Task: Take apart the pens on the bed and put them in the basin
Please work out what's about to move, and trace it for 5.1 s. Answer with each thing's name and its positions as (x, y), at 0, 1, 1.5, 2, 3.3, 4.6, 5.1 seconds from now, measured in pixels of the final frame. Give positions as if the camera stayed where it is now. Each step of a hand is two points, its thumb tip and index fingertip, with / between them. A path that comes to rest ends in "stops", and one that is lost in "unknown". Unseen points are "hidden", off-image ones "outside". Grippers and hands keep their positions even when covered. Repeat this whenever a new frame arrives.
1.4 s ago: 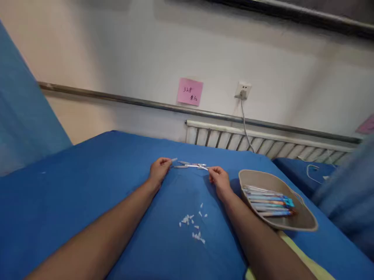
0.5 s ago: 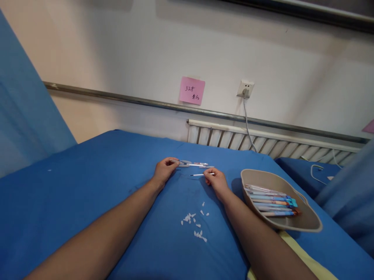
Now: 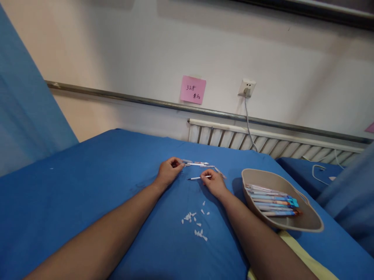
translucent pen barrel: (182, 163) (184, 169) (181, 167) (185, 167) (188, 171) (185, 167) (184, 167)
white pen refill: (198, 178) (197, 179) (202, 169) (199, 170) (196, 174) (193, 160) (191, 158)
left hand: (186, 164)/(183, 165) (188, 166)/(183, 171) (186, 162)/(183, 165) (191, 167)/(188, 168) (197, 174)/(194, 174) (188, 168)/(189, 168) (186, 165)/(189, 166)
right hand: (201, 176)/(202, 179) (200, 177)/(201, 179) (207, 168)/(207, 171) (206, 168)/(205, 171) (202, 171)/(199, 173) (216, 174)/(217, 169) (219, 174)/(219, 172)

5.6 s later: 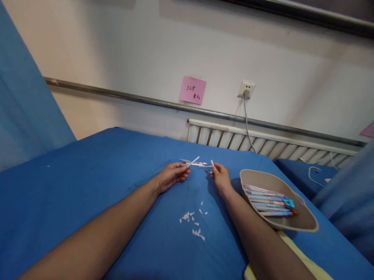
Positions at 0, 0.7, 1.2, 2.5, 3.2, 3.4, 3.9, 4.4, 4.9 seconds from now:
translucent pen barrel: (186, 167) (187, 171) stops
white pen refill: (193, 161) (195, 167) (195, 168) (199, 170) (196, 172) hidden hidden hidden hidden
pink patterned pen barrel: (213, 166) (212, 164) (211, 166) (217, 165) (207, 170) (206, 173) stops
left hand: (189, 168)/(189, 169) (192, 172)/(190, 172) (193, 173)/(191, 172) (194, 175)/(192, 174) (193, 175)/(192, 174) (193, 173)/(191, 174) (193, 174)/(190, 175) (193, 176)/(192, 174) (191, 165)/(192, 171)
right hand: (213, 166)/(212, 164) (212, 164)/(212, 167) (209, 165)/(209, 169) (215, 162)/(213, 167) (203, 170)/(203, 173) stops

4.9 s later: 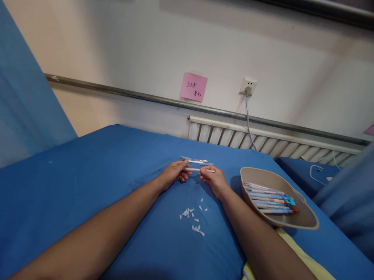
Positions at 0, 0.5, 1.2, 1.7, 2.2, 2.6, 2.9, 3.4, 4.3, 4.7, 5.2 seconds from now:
translucent pen barrel: (188, 169) (189, 170) (189, 170) (190, 171) (192, 172) (194, 171) (196, 166) hidden hidden hidden hidden
pink patterned pen barrel: (204, 170) (204, 171) (204, 170) (205, 170) (205, 170) (206, 168) (202, 159) (266, 184) (264, 191) hidden hidden
translucent pen barrel: hidden hidden hidden hidden (182, 159) (182, 159) (182, 159) (182, 159) (182, 159) (182, 163) (184, 166)
left hand: (190, 162)/(192, 168) (192, 165)/(190, 170) (192, 167)/(191, 166) (194, 166)/(192, 170) (195, 169)/(192, 172) (197, 171)/(194, 173) (197, 171)/(194, 171) (263, 190)/(265, 190) (178, 166)/(180, 160) (178, 166)/(181, 162) (182, 170)/(183, 165)
right hand: (202, 170)/(202, 170) (201, 171)/(202, 170) (202, 170)/(202, 170) (202, 170)/(202, 171) (202, 169)/(202, 170) (202, 168)/(202, 169) (219, 155)/(206, 163) (203, 157)/(200, 162) (206, 167)/(206, 160) (205, 169)/(205, 164) (199, 169)/(198, 162)

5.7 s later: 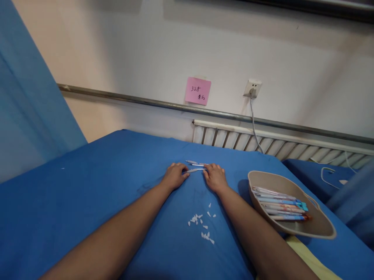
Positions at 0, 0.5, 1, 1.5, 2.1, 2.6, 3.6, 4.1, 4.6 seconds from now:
translucent pen barrel: (192, 171) (187, 165) (188, 168) (189, 171) (188, 174) (189, 175) (188, 176) (184, 171) (183, 170)
white pen refill: (200, 169) (199, 174) (197, 179) stops
left hand: (189, 174)/(189, 172) (185, 166)/(184, 166) (188, 167)/(187, 167) (189, 167)/(187, 168) (191, 170)/(188, 169) (192, 171)/(191, 172) (192, 172)/(192, 170) (187, 166)/(187, 165) (186, 165)/(186, 164)
right hand: (204, 171)/(204, 166) (205, 174)/(206, 174) (202, 178)/(202, 179) (201, 179)/(200, 179) (200, 178)/(200, 179) (204, 174)/(201, 167) (205, 173)/(203, 166) (207, 168)/(202, 166) (205, 171)/(201, 168)

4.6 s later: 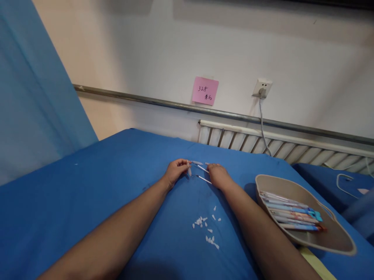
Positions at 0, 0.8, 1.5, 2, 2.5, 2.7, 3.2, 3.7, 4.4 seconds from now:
translucent pen barrel: (189, 170) (199, 190) (197, 209) (197, 209) (190, 194) (190, 194) (190, 192) (190, 193) (187, 189)
white pen refill: (205, 180) (218, 191) (209, 203) (208, 204) (205, 207) stops
white pen refill: (203, 169) (209, 187) stops
left hand: (192, 165)/(191, 164) (201, 186)/(195, 183) (202, 204)/(198, 202) (202, 203)/(195, 203) (191, 188)/(190, 187) (191, 189)/(192, 186) (190, 190)/(192, 183) (189, 190)/(189, 179) (186, 185)/(182, 176)
right hand: (210, 172)/(207, 169) (216, 203)/(216, 205) (210, 216)/(209, 217) (210, 218)/(209, 219) (209, 221)/(208, 223) stops

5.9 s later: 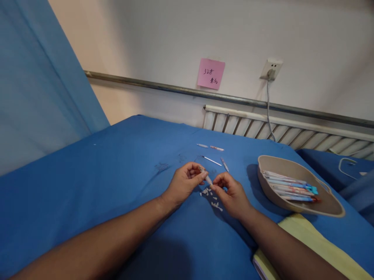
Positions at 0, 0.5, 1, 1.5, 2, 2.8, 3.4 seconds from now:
translucent pen barrel: (206, 176) (204, 175) (201, 171) (198, 166) (192, 161) (186, 159) (191, 161)
white pen refill: (212, 161) (212, 161) (212, 161) (212, 161) (212, 161) (210, 160) (207, 177)
left hand: (208, 174)/(205, 171) (205, 172)/(202, 169) (202, 167)/(199, 164) (197, 162)/(195, 160) (192, 158)/(189, 156) (186, 156)/(184, 156) (189, 160)/(188, 158)
right hand: (213, 187)/(214, 185) (211, 189)/(209, 184) (212, 191)/(208, 189) (212, 191)/(208, 189) (213, 189)/(210, 188) (219, 164)/(215, 161) (214, 185)/(211, 184)

